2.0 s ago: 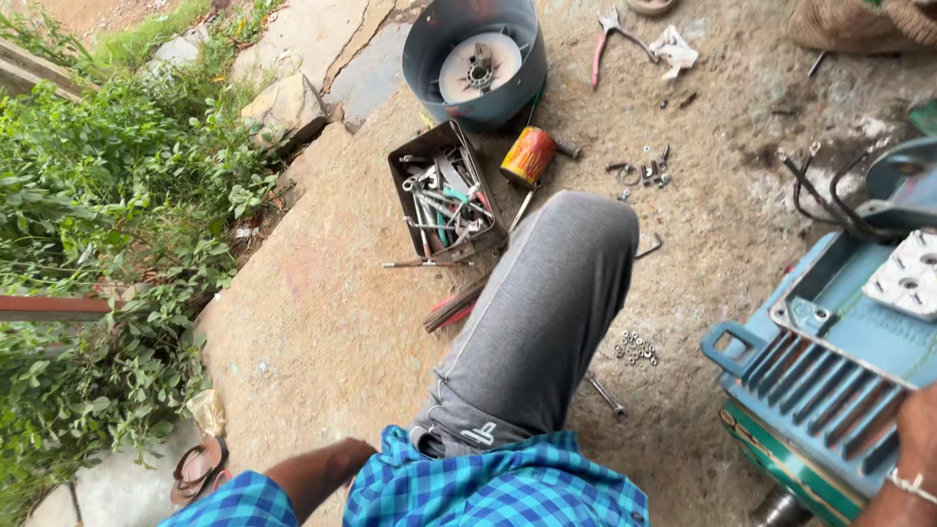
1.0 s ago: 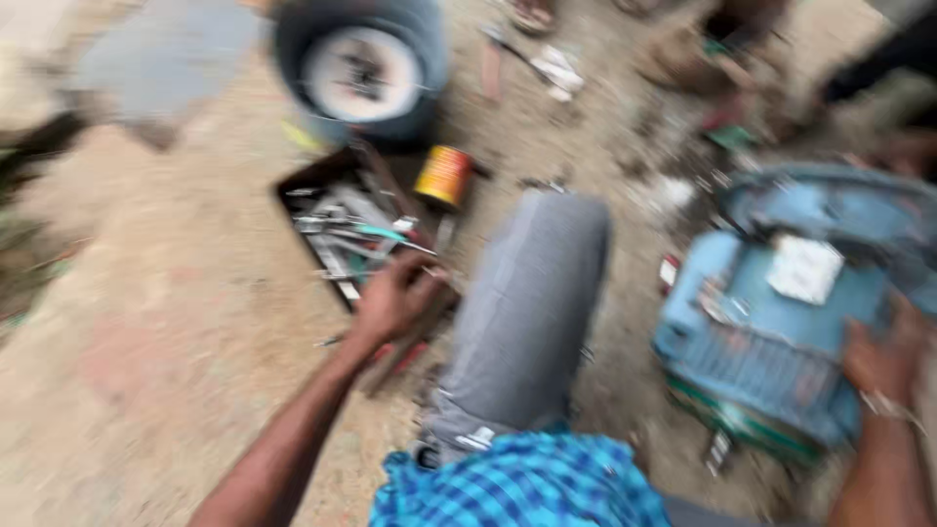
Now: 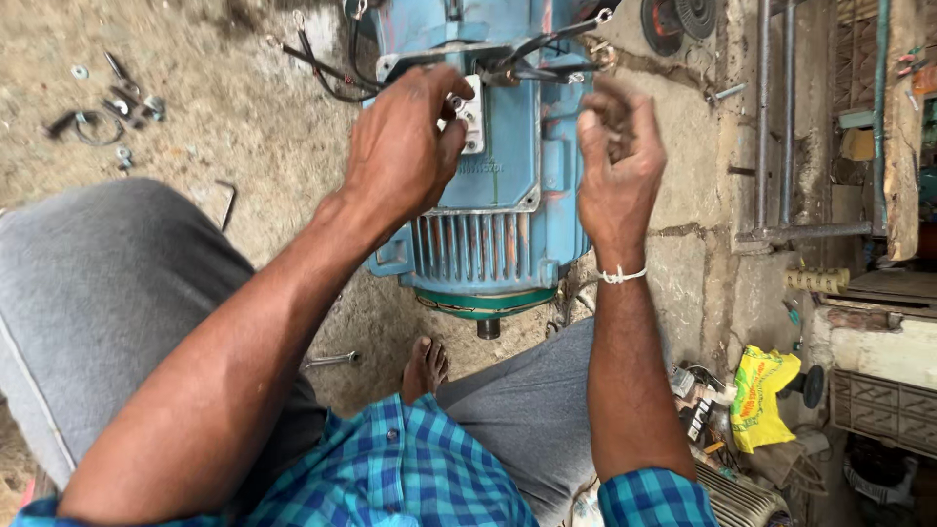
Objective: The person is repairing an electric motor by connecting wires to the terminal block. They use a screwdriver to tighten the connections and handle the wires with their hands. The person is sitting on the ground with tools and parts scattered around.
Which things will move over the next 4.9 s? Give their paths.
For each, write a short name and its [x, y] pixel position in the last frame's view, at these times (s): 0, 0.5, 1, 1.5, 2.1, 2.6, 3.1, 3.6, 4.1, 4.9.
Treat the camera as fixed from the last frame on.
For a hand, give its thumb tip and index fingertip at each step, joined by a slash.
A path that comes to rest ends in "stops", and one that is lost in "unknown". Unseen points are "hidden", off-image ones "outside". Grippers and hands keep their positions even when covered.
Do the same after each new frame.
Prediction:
long black wire with ring lug: [549, 70] [545, 114] [553, 89] [553, 89] [558, 86] [503, 133] [493, 152] [492, 151] [510, 98] [506, 74]
short black wire with ring lug: [530, 76] [540, 121] [515, 142] [516, 138] [527, 124] [515, 44] stops
left hand: [456, 118]/[465, 87] [474, 130]/[513, 96] [481, 207]/[513, 138] [500, 227]/[532, 156] [498, 192]/[553, 124] [467, 113]/[471, 100] [487, 215]/[496, 230] [482, 219]/[486, 227] [474, 172]/[471, 161] [446, 146]/[449, 109]
right hand: [582, 113]/[600, 82] [571, 132]/[574, 117] [547, 166]/[563, 139] [538, 171]/[543, 157] [616, 89]/[614, 85] [522, 202]/[525, 186] [510, 209]/[498, 191] [497, 207]/[484, 190] [496, 167]/[501, 147] [494, 130]/[499, 114]

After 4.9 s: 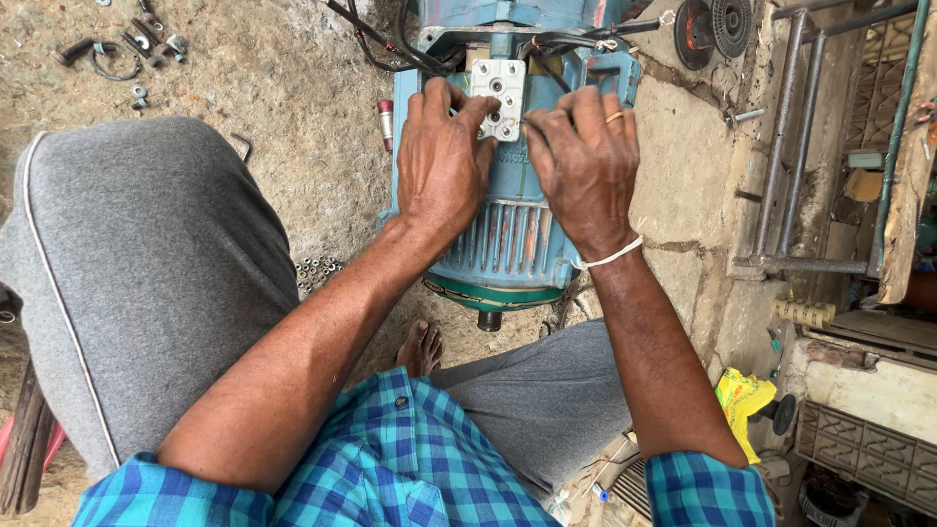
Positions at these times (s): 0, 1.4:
long black wire with ring lug: [553, 79] [545, 110]
left hand: [484, 142]/[492, 105] [497, 142]/[501, 122]
right hand: [533, 132]/[542, 117] [529, 155]/[527, 129]

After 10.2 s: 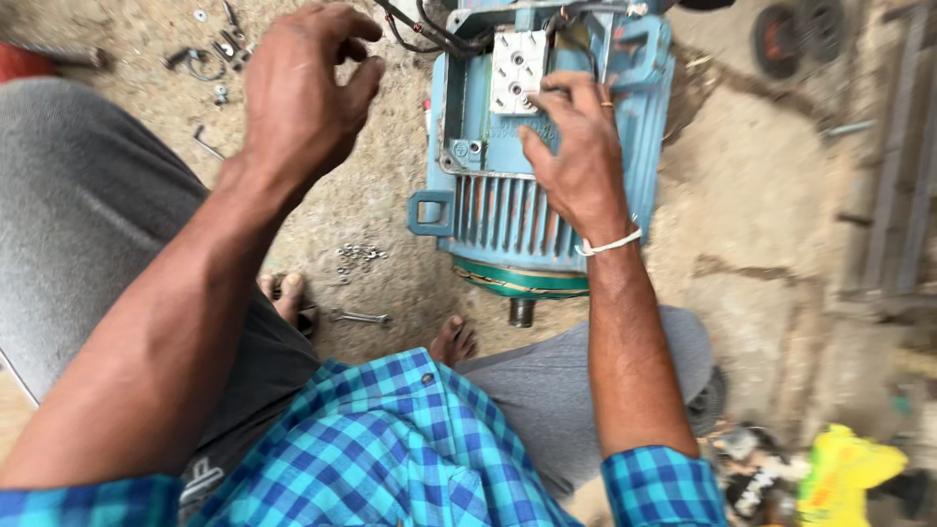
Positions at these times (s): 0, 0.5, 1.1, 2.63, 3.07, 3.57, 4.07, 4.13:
long black wire with ring lug: [583, 59] [578, 61] [578, 47] [574, 40] [574, 39] [582, 68] [590, 96] [590, 96]
short black wire with ring lug: [600, 9] [600, 9] [600, 9] [600, 9] [600, 9] [609, 18] [618, 28] [623, 26]
left hand: [383, 61]/[378, 36] [404, 35]/[394, 8] [400, 16]/outside [401, 18]/outside [403, 22]/outside unknown
right hand: [525, 133]/[537, 99] [566, 122]/[548, 97] [572, 116]/[549, 102] [526, 115]/[548, 87] [523, 117]/[537, 90] [535, 115]/[536, 101] [615, 52]/[620, 47] [643, 34]/[649, 32]

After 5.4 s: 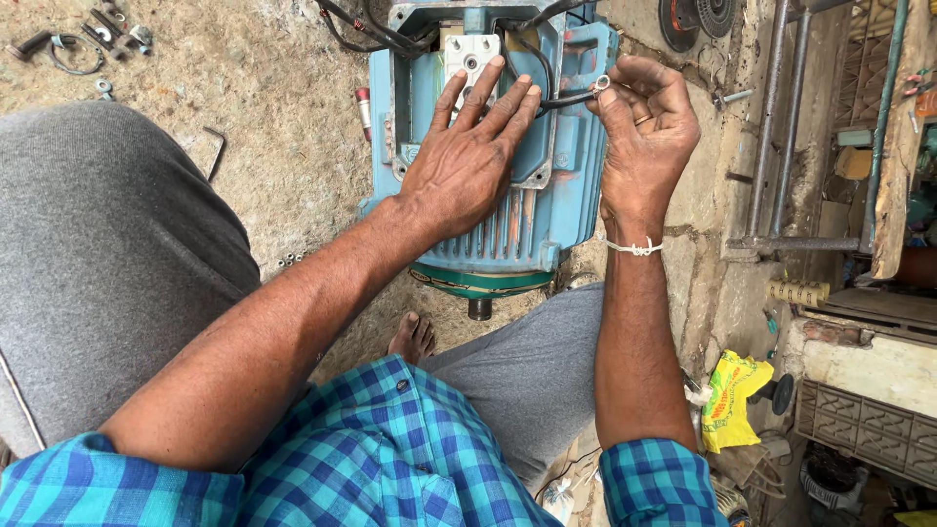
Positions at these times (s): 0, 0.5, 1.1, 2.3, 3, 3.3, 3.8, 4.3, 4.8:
short black wire with ring lug: [565, 100] [557, 78] hidden [520, 82] [502, 79] [499, 82] [503, 74] [504, 73] [507, 87]
left hand: [490, 151]/[532, 87] [515, 148]/[521, 75] [521, 94]/[514, 66] [494, 58]/[476, 66] [486, 66]/[460, 91] [476, 69]/[458, 84] [479, 101]/[476, 81] [483, 95]/[482, 76] [481, 98]/[480, 84]
right hand: [599, 89]/[624, 66] [587, 69]/[608, 41] [533, 65]/[550, 46] [527, 94]/[524, 73] [515, 88]/[505, 70] [509, 93]/[500, 77] [507, 103]/[503, 82] [515, 107]/[509, 72] [515, 107]/[507, 84]

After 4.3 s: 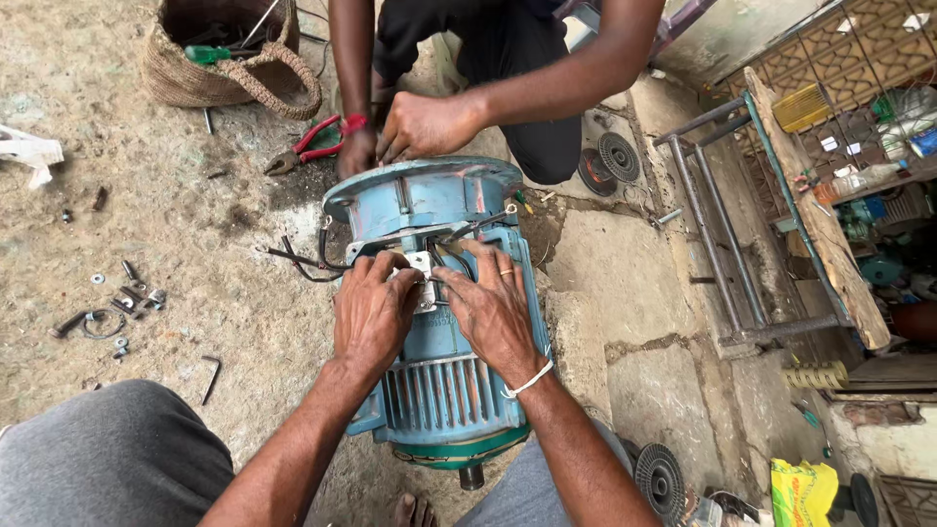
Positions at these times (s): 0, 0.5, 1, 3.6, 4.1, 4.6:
left hand: [422, 290]/[419, 276] [420, 292]/[418, 283] [417, 286]/[421, 277] [288, 493]/[276, 499] [247, 462]/[258, 455] [271, 468]/[268, 475]

